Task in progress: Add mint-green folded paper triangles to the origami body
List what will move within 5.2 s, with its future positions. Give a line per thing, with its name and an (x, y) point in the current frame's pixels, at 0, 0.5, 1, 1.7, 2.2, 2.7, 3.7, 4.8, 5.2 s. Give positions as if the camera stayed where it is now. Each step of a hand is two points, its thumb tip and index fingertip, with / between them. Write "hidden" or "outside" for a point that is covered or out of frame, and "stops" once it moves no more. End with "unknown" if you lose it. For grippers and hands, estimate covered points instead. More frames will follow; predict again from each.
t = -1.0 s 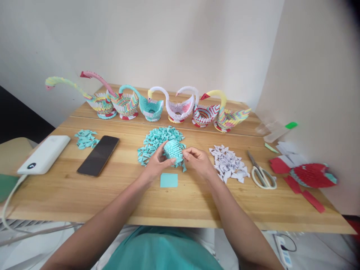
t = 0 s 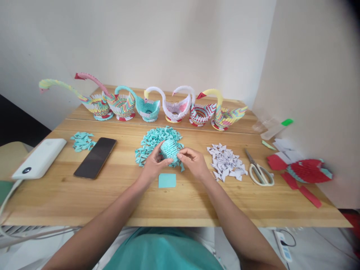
mint-green origami body: (170, 151) (170, 151) (170, 152) (167, 147) (165, 146) (167, 147) (171, 153) (171, 143) (169, 149)
mint-green folded paper triangle: hidden hidden hidden hidden (182, 152) (184, 148) (182, 152) (190, 144) (189, 143)
left hand: (174, 158)/(165, 140) (172, 156)/(166, 140) (175, 159)/(166, 142) (167, 150)/(162, 143) (162, 146)/(158, 150) (166, 149)/(163, 147) (171, 155)/(169, 145) (167, 143)/(170, 141) (159, 145)/(174, 148)
right hand: (177, 155)/(177, 157) (182, 150)/(175, 150) (176, 155)/(177, 159) (193, 142)/(188, 141) (183, 155)/(182, 153) (189, 151)/(184, 149) (183, 153)/(183, 151) (191, 145)/(190, 144) (190, 144)/(189, 143)

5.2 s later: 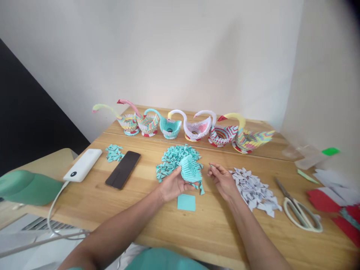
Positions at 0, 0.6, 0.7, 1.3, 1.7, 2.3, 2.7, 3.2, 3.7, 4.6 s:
mint-green origami body: (191, 170) (185, 166) (185, 165) (185, 167) (182, 163) (192, 170) stops
mint-green folded paper triangle: (210, 166) (212, 167) (210, 167) (208, 168) (207, 169) (205, 168) (205, 171) (205, 175) (202, 177) (202, 176)
left hand: (182, 165)/(195, 169) (178, 160)/(189, 168) (177, 160)/(189, 168) (177, 161)/(189, 167) (174, 158)/(187, 163) (187, 169)/(190, 163) (189, 173)/(191, 162) (190, 173)/(189, 159) stops
right hand: (212, 167)/(210, 165) (214, 167)/(211, 167) (214, 167)/(210, 167) (211, 170)/(208, 167) (211, 170)/(207, 167) (207, 171)/(204, 165) (206, 173)/(204, 168) (206, 176)/(203, 171) (205, 178)/(203, 176) (203, 177)/(201, 175)

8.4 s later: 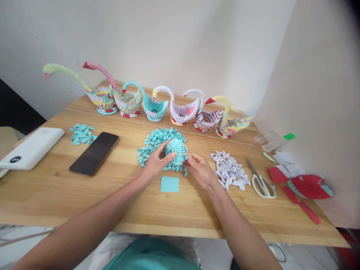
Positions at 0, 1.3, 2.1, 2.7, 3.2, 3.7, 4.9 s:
left hand: (176, 153)/(172, 140) (177, 154)/(172, 141) (178, 154)/(171, 140) (181, 159)/(172, 141) (181, 161)/(172, 141) (179, 157)/(173, 140) (181, 164)/(178, 143)

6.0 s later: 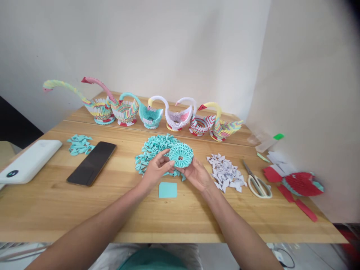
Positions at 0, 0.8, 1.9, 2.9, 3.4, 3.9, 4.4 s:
right hand: (193, 157)/(184, 154) (189, 162)/(180, 156) (179, 167)/(177, 159) (177, 168)/(177, 159) (179, 167)/(178, 161) (180, 165)/(176, 162) (182, 165)/(175, 162)

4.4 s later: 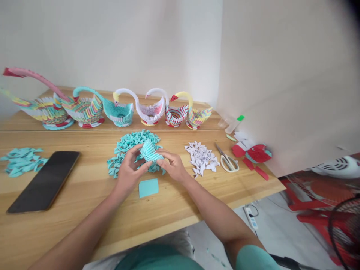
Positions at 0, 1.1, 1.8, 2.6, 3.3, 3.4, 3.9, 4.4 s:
left hand: (151, 161)/(142, 146) (135, 149)/(139, 142) (150, 159)/(145, 143) (154, 162)/(146, 144) (154, 162)/(146, 143) (154, 162)/(145, 143) (147, 157)/(144, 144) (149, 158)/(145, 149)
right hand: (157, 161)/(151, 159) (164, 154)/(158, 148) (158, 160)/(155, 158) (160, 157)/(156, 153) (159, 156)/(160, 159) (161, 154)/(158, 156) (167, 148)/(160, 149) (164, 151)/(156, 152)

